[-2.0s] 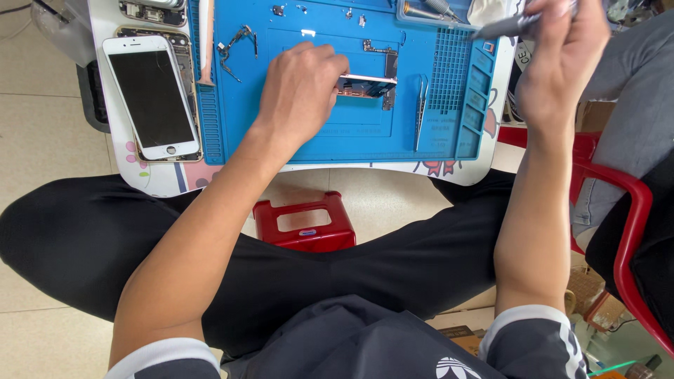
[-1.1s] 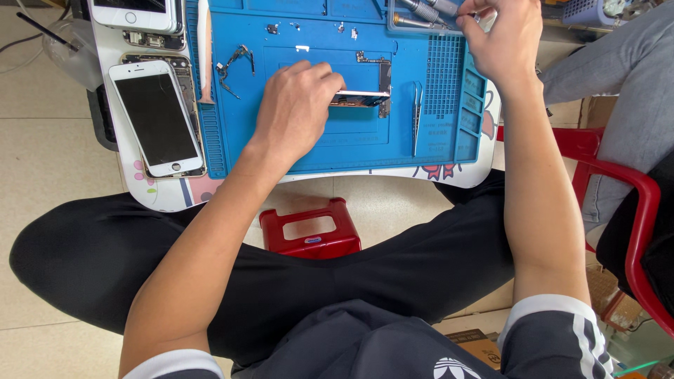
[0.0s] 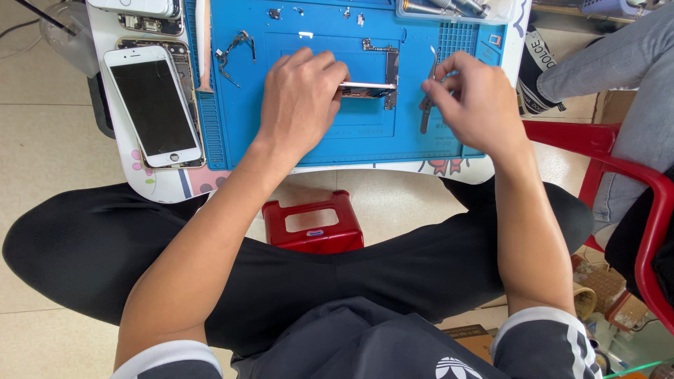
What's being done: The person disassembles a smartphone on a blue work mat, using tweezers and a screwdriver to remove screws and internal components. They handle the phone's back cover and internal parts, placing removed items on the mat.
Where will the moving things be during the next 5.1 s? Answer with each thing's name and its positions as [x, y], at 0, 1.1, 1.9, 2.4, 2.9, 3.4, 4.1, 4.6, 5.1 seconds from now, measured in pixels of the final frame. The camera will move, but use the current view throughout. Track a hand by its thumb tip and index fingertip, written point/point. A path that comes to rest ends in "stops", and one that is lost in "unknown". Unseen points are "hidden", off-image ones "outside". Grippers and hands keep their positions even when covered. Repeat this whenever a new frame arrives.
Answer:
curved metal tweezers: [430, 89] hidden outside outside [421, 41] [422, 55] [428, 80] [402, 100] [431, 102]
left hand: [331, 93]/[339, 84] [322, 87]/[337, 84] [337, 95]/[341, 87] [365, 106]/[356, 75] [348, 60]/[352, 44] [357, 72]/[359, 67] [355, 71]/[354, 70] [355, 70]/[354, 70] [355, 70]/[354, 47]

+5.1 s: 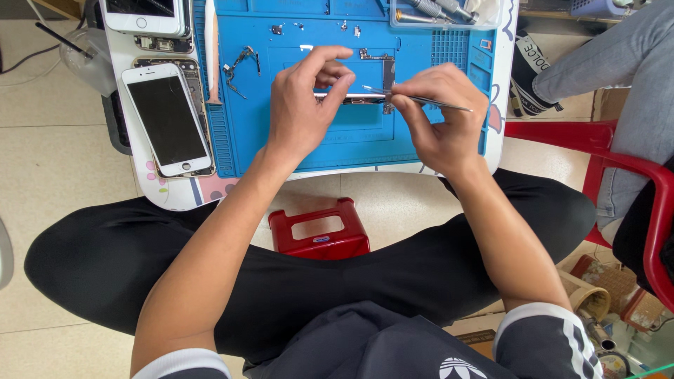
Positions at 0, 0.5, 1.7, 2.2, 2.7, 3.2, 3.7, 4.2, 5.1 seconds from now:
curved metal tweezers: [423, 100] [376, 126] [367, 116] [364, 118] [389, 133] [419, 98] [407, 122] stops
silver precision screwdriver: [451, 8] [451, 8] [451, 8] [451, 8] [451, 8] [451, 8] [451, 8] outside [378, 108]
left hand: [352, 76]/[351, 55] [343, 67]/[354, 61] [338, 62]/[346, 40] [336, 64]/[346, 43] [348, 65]/[351, 53] [331, 94]/[348, 80] [325, 91]/[341, 82] [322, 96]/[339, 87] [320, 94]/[335, 87]
right hand: [393, 95]/[393, 92] [365, 111]/[360, 110] [359, 107]/[356, 105] [359, 107]/[355, 106] [404, 107]/[400, 104] [431, 96]/[426, 84] [413, 111]/[417, 102] [457, 5]/[472, 4] [367, 111]/[373, 109]

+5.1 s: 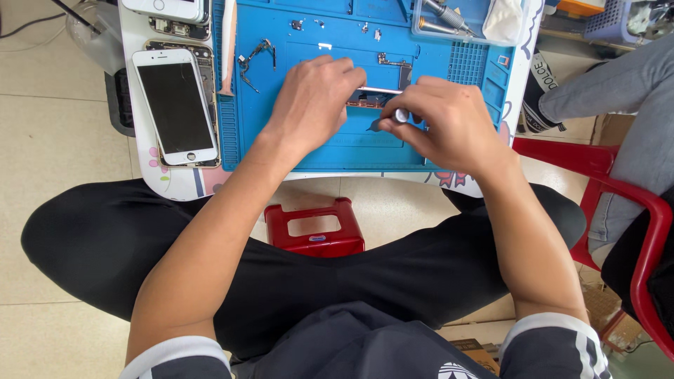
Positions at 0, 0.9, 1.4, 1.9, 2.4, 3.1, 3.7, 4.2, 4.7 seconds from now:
rose gold phone back housing: [366, 97] [358, 99] [357, 98] [356, 98] [355, 97] [349, 93] stops
silver precision screwdriver: [396, 118] [377, 98] [376, 99] [376, 99] [374, 98] [344, 85] [340, 89] [344, 86] [345, 84]
left hand: [334, 95]/[350, 90] [338, 90]/[348, 93] [334, 90]/[347, 92] [335, 90]/[347, 92] [337, 92]/[347, 93] [333, 90]/[332, 92] stops
right hand: [382, 119]/[389, 118] [367, 94]/[376, 94] [366, 93]/[375, 94] [364, 95]/[375, 94] [363, 92]/[373, 93] [359, 75]/[353, 80] [349, 74]/[351, 71] [361, 75]/[352, 70] [363, 73]/[351, 72]

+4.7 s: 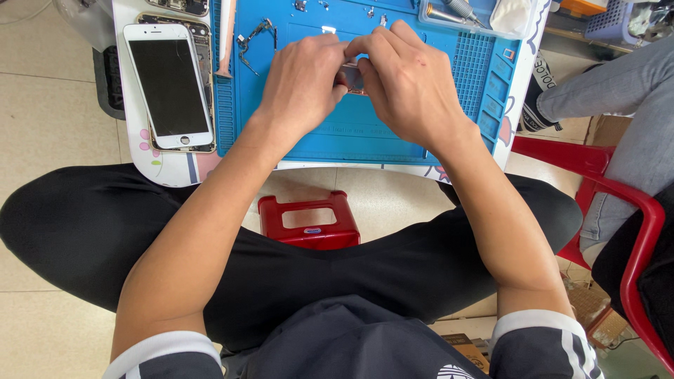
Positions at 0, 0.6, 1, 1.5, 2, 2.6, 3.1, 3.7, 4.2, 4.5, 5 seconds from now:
rose gold phone back housing: [353, 78] [352, 79] [353, 78] [373, 82] [373, 81] [372, 83] [367, 82] [369, 61] [397, 63] [394, 70] [402, 75]
silver precision screwdriver: [353, 65] [350, 66] [354, 69] [491, 37] [519, 4] outside [491, 9] stops
left hand: [338, 79]/[336, 75] [336, 79]/[339, 72] [339, 80]/[338, 75] [352, 82]/[352, 71] [350, 82]/[354, 69] [351, 81]/[353, 71] [352, 83]/[352, 71] [362, 66]/outside [396, 113]/[384, 76] [398, 109]/[384, 68] [396, 103]/[405, 64]
right hand: [369, 57]/[357, 56] [362, 57]/[356, 56] [363, 59]/[361, 57] [516, 24]/[502, 22] [529, 8]/outside [498, 10]/outside [376, 79]/[374, 67] [394, 65]/[390, 65] [407, 85]/[408, 90] [393, 94]/[404, 114] [403, 96]/[412, 114]

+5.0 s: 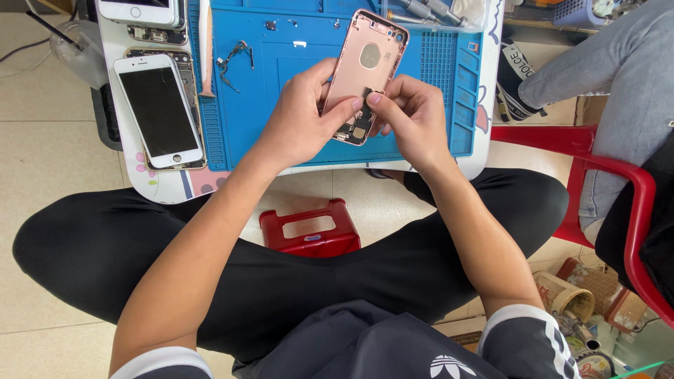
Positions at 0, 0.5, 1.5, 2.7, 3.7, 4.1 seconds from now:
rose gold phone back housing: [364, 77] [365, 81] [326, 63] [333, 98] [328, 105] [327, 101]
curved metal tweezers: hidden hidden [408, 115] [410, 115] [408, 116] [418, 97]
left hand: [362, 102]/[365, 66] [367, 108]/[360, 85] [331, 87]/[329, 52] [340, 120]/[329, 102] [316, 133]/[297, 92] [306, 118]/[307, 100]
right hand: [369, 95]/[381, 111] [369, 102]/[375, 114] [400, 102]/[419, 112] [406, 102]/[417, 113] [403, 104]/[417, 110] [411, 94]/[418, 95]

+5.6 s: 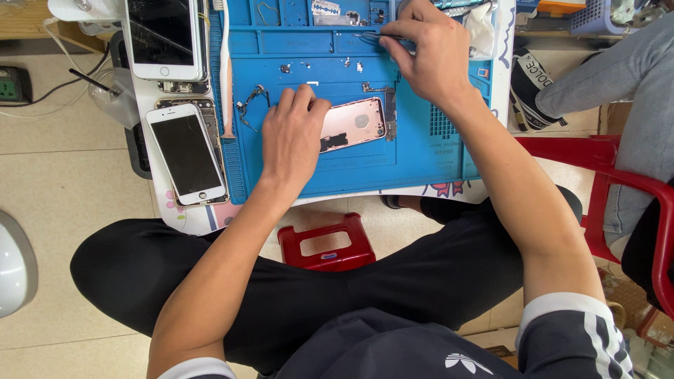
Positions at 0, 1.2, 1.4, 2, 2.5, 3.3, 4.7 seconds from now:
curved metal tweezers: [390, 38] [467, 118] [458, 122] [463, 114] [450, 99] [441, 93] [388, 134]
left hand: [306, 115]/[321, 109] [324, 155]/[319, 136] [318, 158]/[318, 140] [320, 159]/[319, 143] [320, 155]/[321, 142] [323, 153]/[323, 144] [338, 139]/[338, 139]
right hand: [382, 35]/[383, 30] [495, 139]/[456, 91] [447, 121]/[447, 102] [449, 110]/[445, 106] [433, 93]/[430, 92] [426, 89]/[422, 89] [367, 136]/[367, 134]

